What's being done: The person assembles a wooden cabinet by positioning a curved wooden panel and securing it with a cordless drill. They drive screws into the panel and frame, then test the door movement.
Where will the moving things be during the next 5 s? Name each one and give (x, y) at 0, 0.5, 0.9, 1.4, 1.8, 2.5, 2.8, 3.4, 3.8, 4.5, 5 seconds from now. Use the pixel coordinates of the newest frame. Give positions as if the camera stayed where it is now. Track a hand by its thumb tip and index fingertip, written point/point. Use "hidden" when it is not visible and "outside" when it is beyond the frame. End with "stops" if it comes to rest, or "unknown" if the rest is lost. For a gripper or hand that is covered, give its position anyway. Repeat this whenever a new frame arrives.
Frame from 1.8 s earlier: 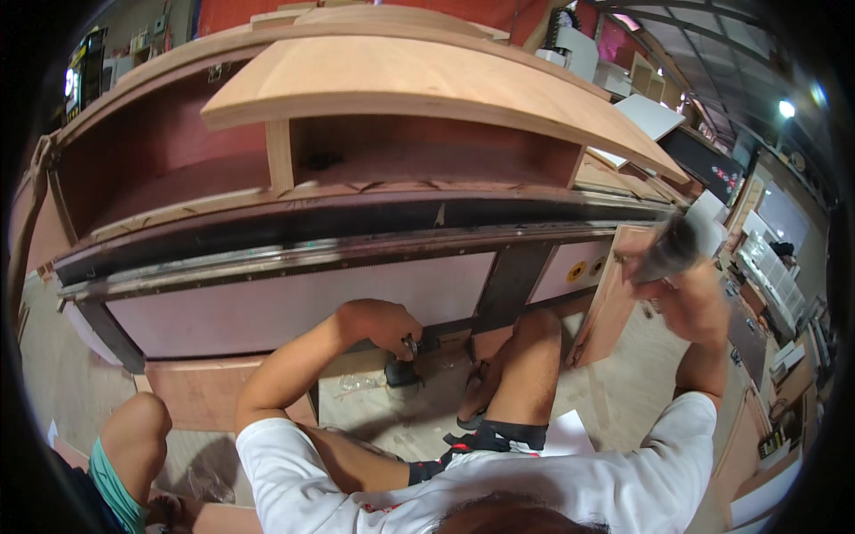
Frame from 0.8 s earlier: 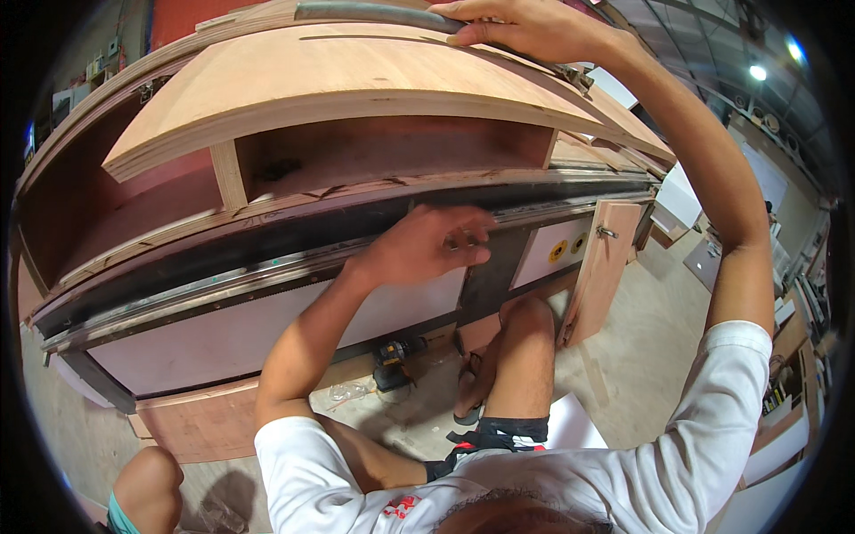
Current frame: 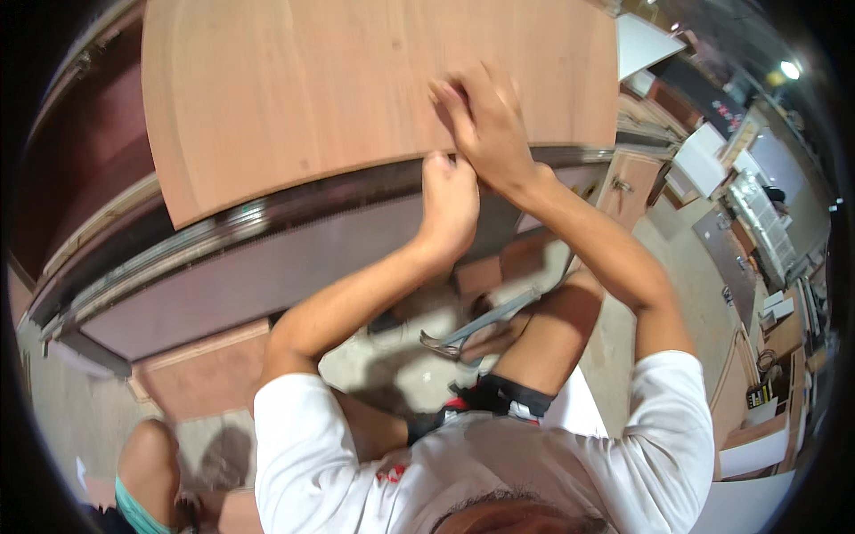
metal claw hammer: (481, 322) (481, 322) (374, 389) (363, 390) (359, 380) (352, 365) (350, 360) (401, 382) stops
hinged plywood cabinet door: (374, 87) (336, 128) (322, 100) (392, 91) outside outside outside outside outside hidden hidden
left hand: (474, 144)/(487, 151) (452, 109)/(465, 150) (439, 118)/(454, 130) (495, 152)/(498, 153) (642, 8)/(626, 1) (586, 91)/(565, 62) (464, 74)/(452, 75) unknown
right hand: (447, 88)/(456, 82) (530, 188)/(527, 192) (401, 376)/(406, 360) (403, 392)/(402, 385) (396, 383)/(396, 375) (380, 387)/(384, 380) (366, 385)/(372, 382) (594, 171)/(607, 160) (680, 29)/(716, 32) (726, 45)/(754, 61) (724, 52)/(758, 74)

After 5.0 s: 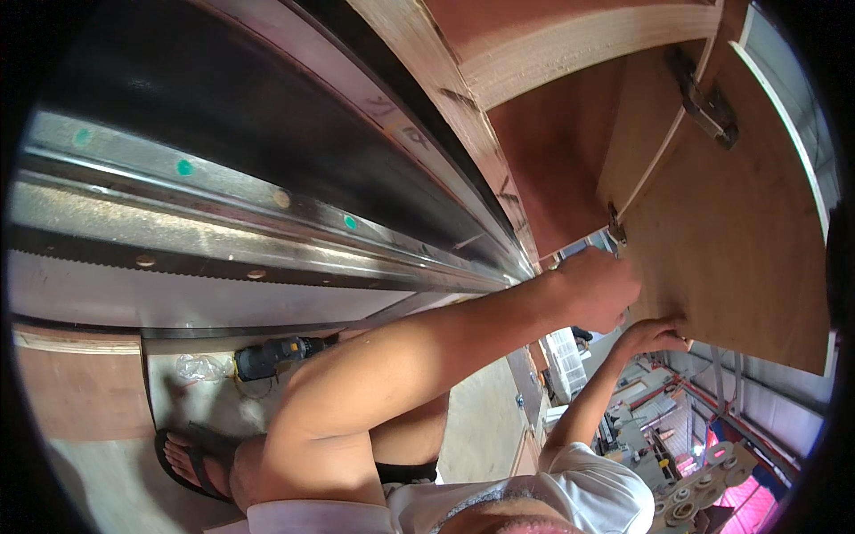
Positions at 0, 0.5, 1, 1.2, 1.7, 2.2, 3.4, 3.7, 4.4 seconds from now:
hinged plywood cabinet door: (728, 227) (726, 221) (721, 227) (707, 230) (594, 171) (585, 153) (580, 156) (576, 152) (575, 149)
left hand: (615, 318)/(607, 301) (600, 318)/(593, 302) (597, 312)/(593, 296) (584, 312)/(584, 296) (496, 452)/(497, 432) (519, 443)/(525, 417) (521, 451)/(523, 430) (518, 444)/(523, 427) (515, 443)/(517, 414)
right hand: (682, 317)/(684, 323) (675, 315)/(681, 322) (667, 315)/(665, 325) (645, 311)/(650, 324) (546, 266)/(571, 278) (494, 242)/(550, 247) (507, 242)/(568, 248) (503, 238)/(565, 243) (495, 238)/(560, 240)

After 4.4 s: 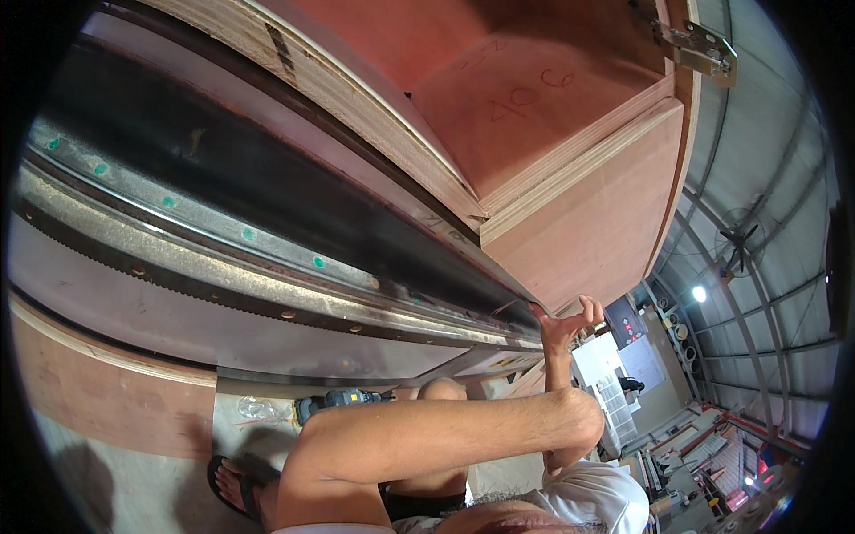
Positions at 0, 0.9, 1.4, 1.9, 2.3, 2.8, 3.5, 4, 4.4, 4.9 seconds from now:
hinged plywood cabinet door: (592, 216) (590, 214) (592, 214) (582, 217) (578, 225) (703, 239) (746, 252) (751, 261) (738, 254) (718, 228)
left hand: (545, 472)/(548, 450) (546, 470)/(551, 449) (547, 469)/(556, 442) (539, 471)/(546, 448) (513, 500)/(515, 474) (514, 487)/(516, 469) (533, 459)/(540, 444) (519, 449)/(530, 435) (508, 446)/(518, 432) (477, 450)/(486, 435)
right hand: (529, 302)/(584, 299) (528, 300)/(585, 297) (539, 313)/(585, 300) (538, 299)/(586, 299) (573, 341)/(608, 344) (677, 361)/(699, 384) (696, 362)/(713, 368) (702, 367)/(723, 366) (700, 366)/(712, 359) (675, 366)/(691, 370)

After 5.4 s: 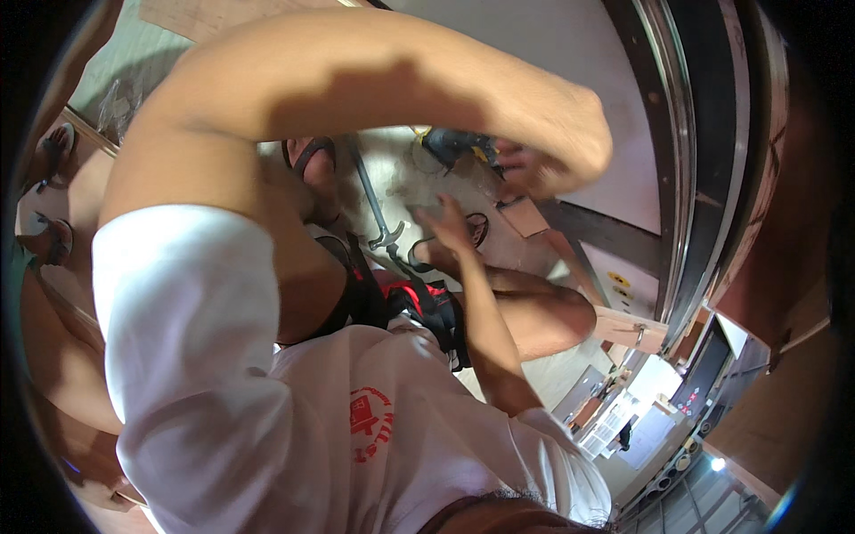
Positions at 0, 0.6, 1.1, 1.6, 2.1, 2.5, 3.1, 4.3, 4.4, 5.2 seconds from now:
grey and yellow cordless drill: (457, 147) (470, 153) (457, 178) (632, 277) (704, 268) (765, 206) (779, 220) (788, 215) (787, 215) (774, 208)
left hand: (491, 191)/(504, 170) (404, 166)/(404, 146) (435, 191)/(463, 155) (629, 317)/(646, 281) (706, 305)/(725, 286) (782, 247)/(792, 228) (791, 255)/(800, 242) (795, 252)/(810, 245) (796, 251)/(811, 244) (786, 246)/(800, 236)
right hand: (421, 211)/(439, 192) (499, 170)/(480, 165) (517, 188)/(498, 180) (695, 468)/(700, 471) unknown

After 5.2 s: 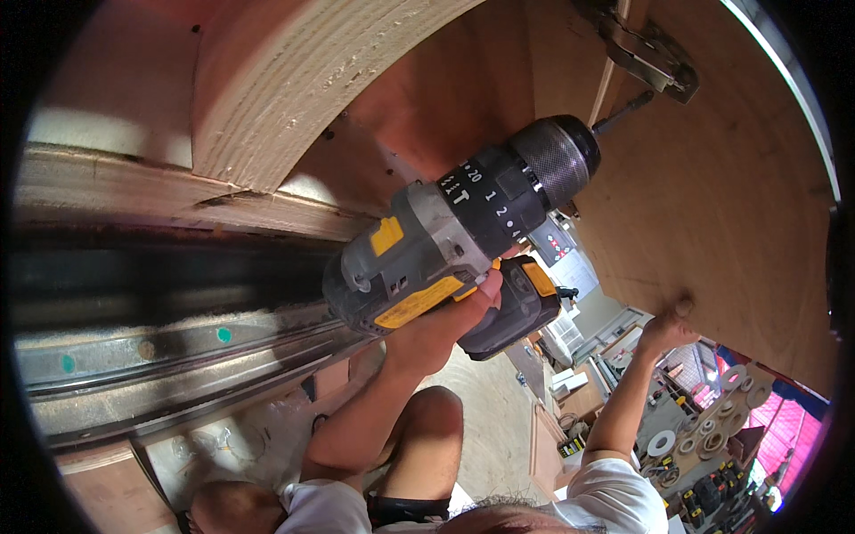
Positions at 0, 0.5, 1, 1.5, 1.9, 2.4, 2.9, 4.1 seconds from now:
grey and yellow cordless drill: (452, 243) (472, 310) (485, 392) (466, 436) (427, 434) (365, 411) (369, 370) (435, 302)
hinged plywood cabinet door: (715, 207) (635, 226) stops
small dark screw: (389, 171) (389, 171) (389, 171) (389, 171) (389, 171) (463, 153) (582, 137) (690, 113)
left hand: (495, 276)/(499, 242) (512, 368)/(489, 318) (515, 431)/(470, 392) (499, 487)/(494, 446) (467, 478)/(464, 436) (414, 447)/(399, 390) (426, 417)/(416, 344) (466, 359)/(456, 294)
right hand: (679, 298)/(697, 289) (673, 325)/(684, 330) (370, 390)/(367, 383) (371, 401)/(369, 393) (502, 262)/(504, 253) (389, 174)/(386, 164) (568, 147)/(552, 120) (679, 143)/(626, 79)

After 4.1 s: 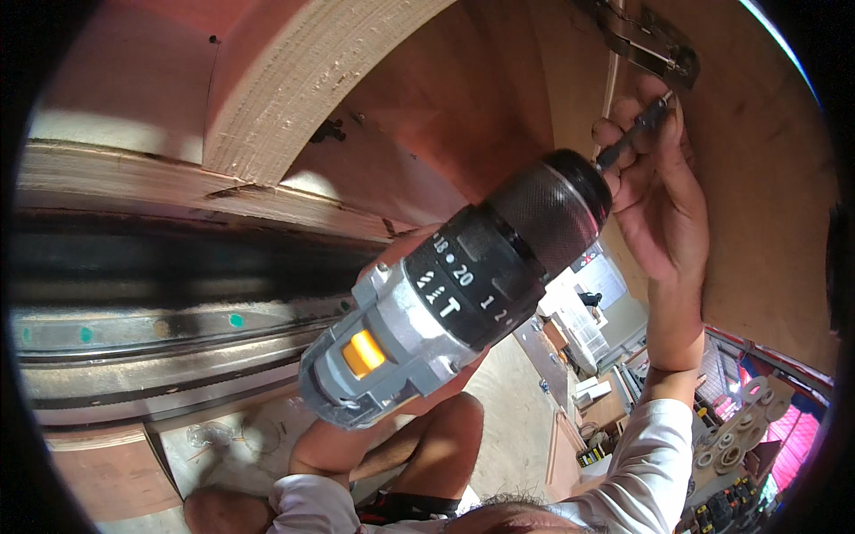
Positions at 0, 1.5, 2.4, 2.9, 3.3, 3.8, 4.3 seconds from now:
grey and yellow cordless drill: (441, 296) (437, 206) (436, 207) (446, 203) (443, 207) (438, 207) (432, 200)
hinged plywood cabinet door: (748, 200) (748, 200) (756, 194) (758, 189) (766, 196) stops
left hand: (467, 352)/(463, 290) (488, 260)/(497, 216) (489, 262)/(500, 214) (492, 257)/(506, 210) (484, 260)/(495, 218) (483, 259)/(495, 226) (466, 252)/(490, 226)
right hand: (678, 132)/(622, 72) (664, 137)/(631, 61) (599, 143)/(653, 49) (588, 148)/(657, 49) (591, 146)/(657, 52) (585, 160)/(659, 51) (584, 156)/(658, 52)

